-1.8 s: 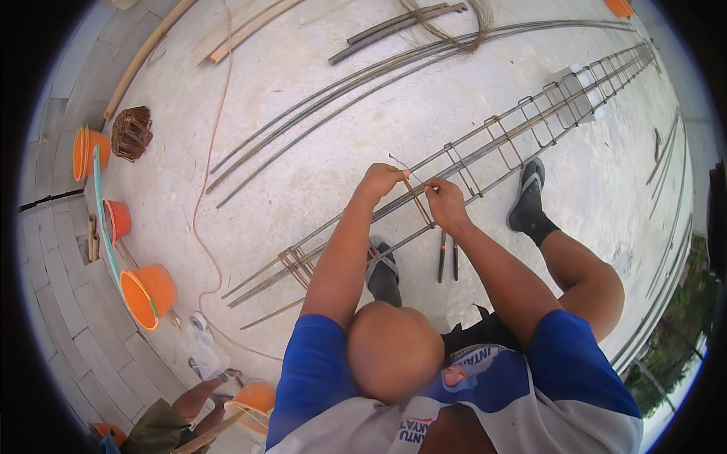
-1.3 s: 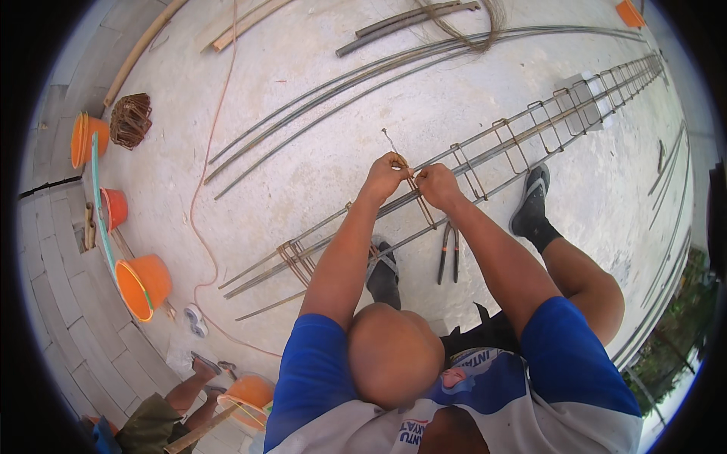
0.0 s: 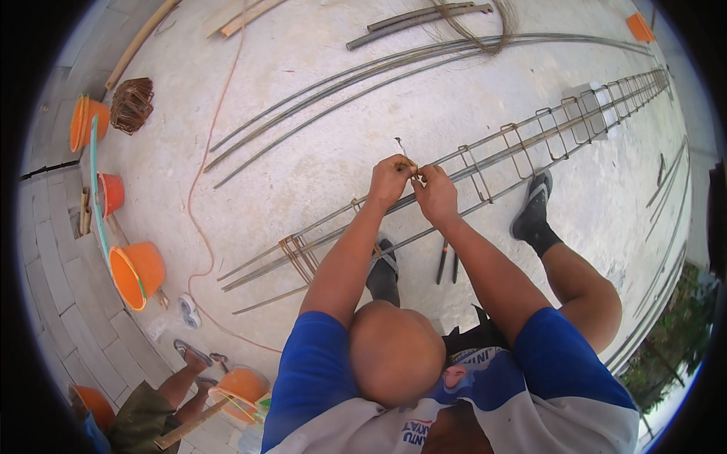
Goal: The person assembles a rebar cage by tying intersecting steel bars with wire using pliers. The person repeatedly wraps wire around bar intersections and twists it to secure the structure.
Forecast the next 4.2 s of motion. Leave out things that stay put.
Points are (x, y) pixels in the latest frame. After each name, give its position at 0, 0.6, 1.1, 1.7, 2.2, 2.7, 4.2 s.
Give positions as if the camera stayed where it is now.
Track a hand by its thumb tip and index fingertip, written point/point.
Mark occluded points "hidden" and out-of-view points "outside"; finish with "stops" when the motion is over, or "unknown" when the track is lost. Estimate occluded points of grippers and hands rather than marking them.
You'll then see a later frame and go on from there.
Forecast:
left hand: (412, 168)/(412, 168) (405, 160)/(413, 165) (411, 184)/(405, 175) (408, 179)/(402, 175) (404, 171)/(391, 155) (405, 174)/(408, 166) (412, 164)/(407, 167)

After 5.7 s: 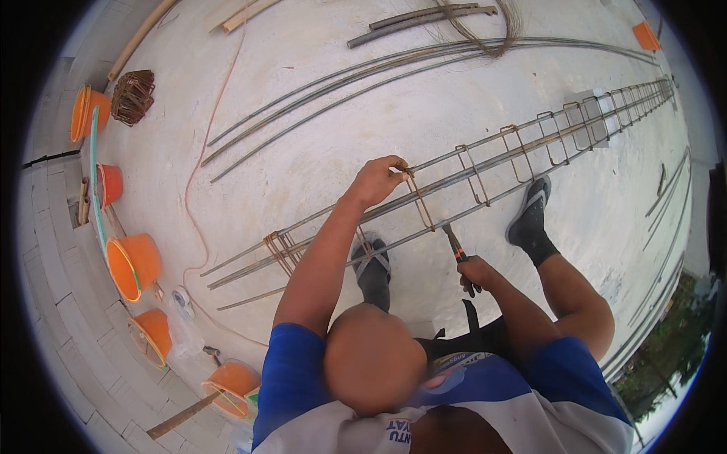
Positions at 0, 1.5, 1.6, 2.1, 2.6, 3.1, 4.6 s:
black-handled pliers: (460, 259) (417, 133) (418, 132) (418, 137) (435, 153) (456, 175) (428, 155)
left hand: (404, 175)/(404, 166) (403, 164)/(407, 165) (403, 164)/(406, 166) (403, 163)/(406, 166) (400, 166)/(407, 161) (399, 167)/(406, 160) (462, 144)/(447, 125)
right hand: (460, 272)/(462, 273) (440, 149)/(428, 128) (438, 151)/(428, 128) (436, 156)/(434, 143) (451, 160)/(457, 149) (460, 191)/(471, 185) (457, 130)/(455, 117)

